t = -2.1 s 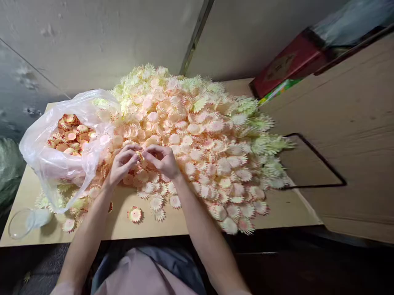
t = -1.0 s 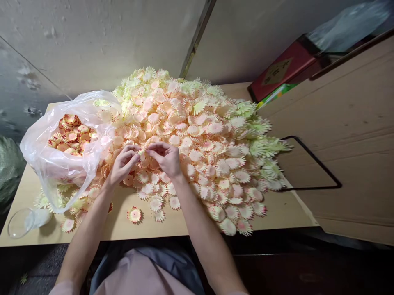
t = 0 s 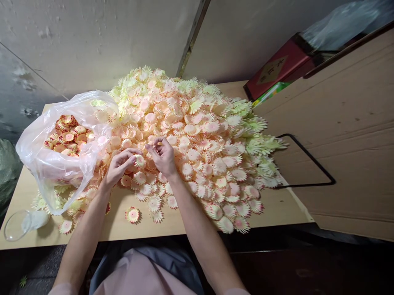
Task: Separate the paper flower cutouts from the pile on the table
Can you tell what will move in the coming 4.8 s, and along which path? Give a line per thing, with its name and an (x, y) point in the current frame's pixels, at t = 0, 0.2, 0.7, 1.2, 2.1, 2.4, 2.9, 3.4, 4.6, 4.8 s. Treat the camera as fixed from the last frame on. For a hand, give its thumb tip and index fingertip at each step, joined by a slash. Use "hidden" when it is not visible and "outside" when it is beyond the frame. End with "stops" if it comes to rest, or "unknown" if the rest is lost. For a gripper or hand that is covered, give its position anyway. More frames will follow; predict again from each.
small stack of pale pink paper flowers: (140, 161) (139, 161) (140, 162) (135, 155) (122, 146) (132, 153) (142, 161) (134, 153) (134, 158) (135, 159)
left hand: (136, 158)/(136, 165) (135, 158)/(136, 165) (136, 160)/(136, 168) (131, 152)/(132, 160) (118, 146)/(121, 153) (127, 151)/(131, 157) (138, 159)/(138, 166) (129, 152)/(133, 155) (129, 154)/(129, 161) (131, 155)/(131, 162)
right hand: (146, 145)/(154, 147) (148, 144)/(155, 147) (146, 145)/(148, 145) (145, 148)/(146, 146) (143, 154)/(143, 148) (145, 148)/(145, 150) (146, 148)/(158, 159) (143, 151)/(154, 158) (145, 150)/(147, 149) (145, 149)/(147, 155)

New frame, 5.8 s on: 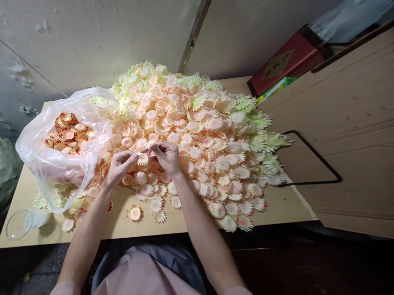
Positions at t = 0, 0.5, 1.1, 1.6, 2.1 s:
small stack of pale pink paper flowers: (142, 158) (133, 151) (139, 153) stops
left hand: (137, 157)/(136, 163) (127, 148)/(128, 154) (137, 152)/(138, 157) (139, 155)/(140, 159) (139, 156)/(140, 160)
right hand: (150, 145)/(150, 153) (158, 138)/(156, 138) (149, 144)/(150, 141) (137, 162)/(139, 153) (142, 157)/(142, 154)

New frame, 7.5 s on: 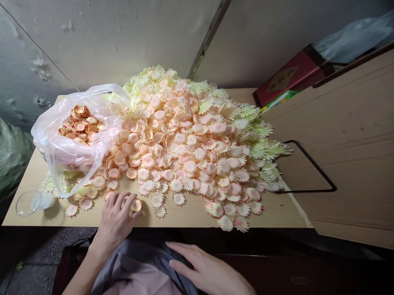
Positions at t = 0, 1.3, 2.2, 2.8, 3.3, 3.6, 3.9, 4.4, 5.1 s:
stack of red-tipped paper flowers: (136, 206) (153, 142) (147, 143) (145, 143) (144, 145) (150, 148) (149, 144) (147, 147) (148, 142)
left hand: (139, 210)/(137, 198) (152, 147)/(143, 130) (151, 147)/(151, 132) (149, 147)/(148, 137) (146, 146)/(148, 140) (153, 151)/(155, 137) (154, 153)/(153, 135) (150, 149)/(152, 140) (149, 148)/(149, 133)
right hand: (174, 261)/(166, 243) (153, 141)/(158, 135) (153, 141)/(152, 142) (166, 132)/(157, 141) (162, 135)/(157, 142) (151, 148)/(148, 138) (151, 147)/(150, 140) (153, 143)/(148, 143) (162, 136)/(157, 141)

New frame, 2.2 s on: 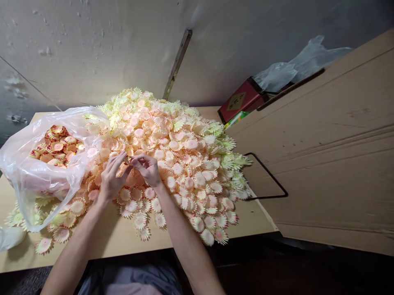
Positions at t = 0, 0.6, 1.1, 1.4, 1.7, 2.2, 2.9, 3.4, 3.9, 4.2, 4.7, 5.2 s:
left hand: (131, 167)/(129, 154) (129, 168)/(128, 158) (126, 166)/(128, 160) (133, 171)/(134, 158) (135, 173)/(132, 156) (130, 170)/(132, 161) (130, 168)/(129, 154) (128, 167)/(129, 155) (130, 169)/(129, 154) (129, 167)/(130, 157) (127, 164)/(123, 156) (126, 164)/(124, 160)
right hand: (132, 163)/(132, 163) (144, 154)/(137, 162) (141, 156)/(137, 162) (130, 170)/(128, 159) (131, 169)/(131, 161) (132, 165)/(128, 163) (140, 158)/(137, 161) (132, 168)/(134, 162) (133, 166)/(134, 161) stops

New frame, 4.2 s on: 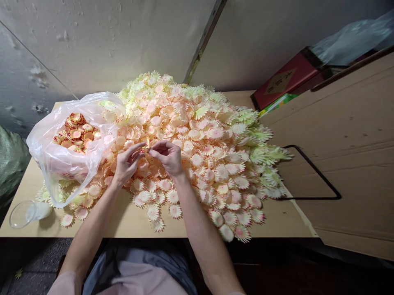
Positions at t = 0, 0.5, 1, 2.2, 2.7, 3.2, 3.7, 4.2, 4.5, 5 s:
left hand: (144, 155)/(146, 144) (142, 151)/(139, 143) (141, 152)/(139, 147) (143, 152)/(139, 152) (140, 151)/(138, 151) (143, 152)/(140, 152) (141, 151)/(139, 152) (142, 151)/(139, 151) (147, 156)/(143, 155) (145, 153)/(143, 152)

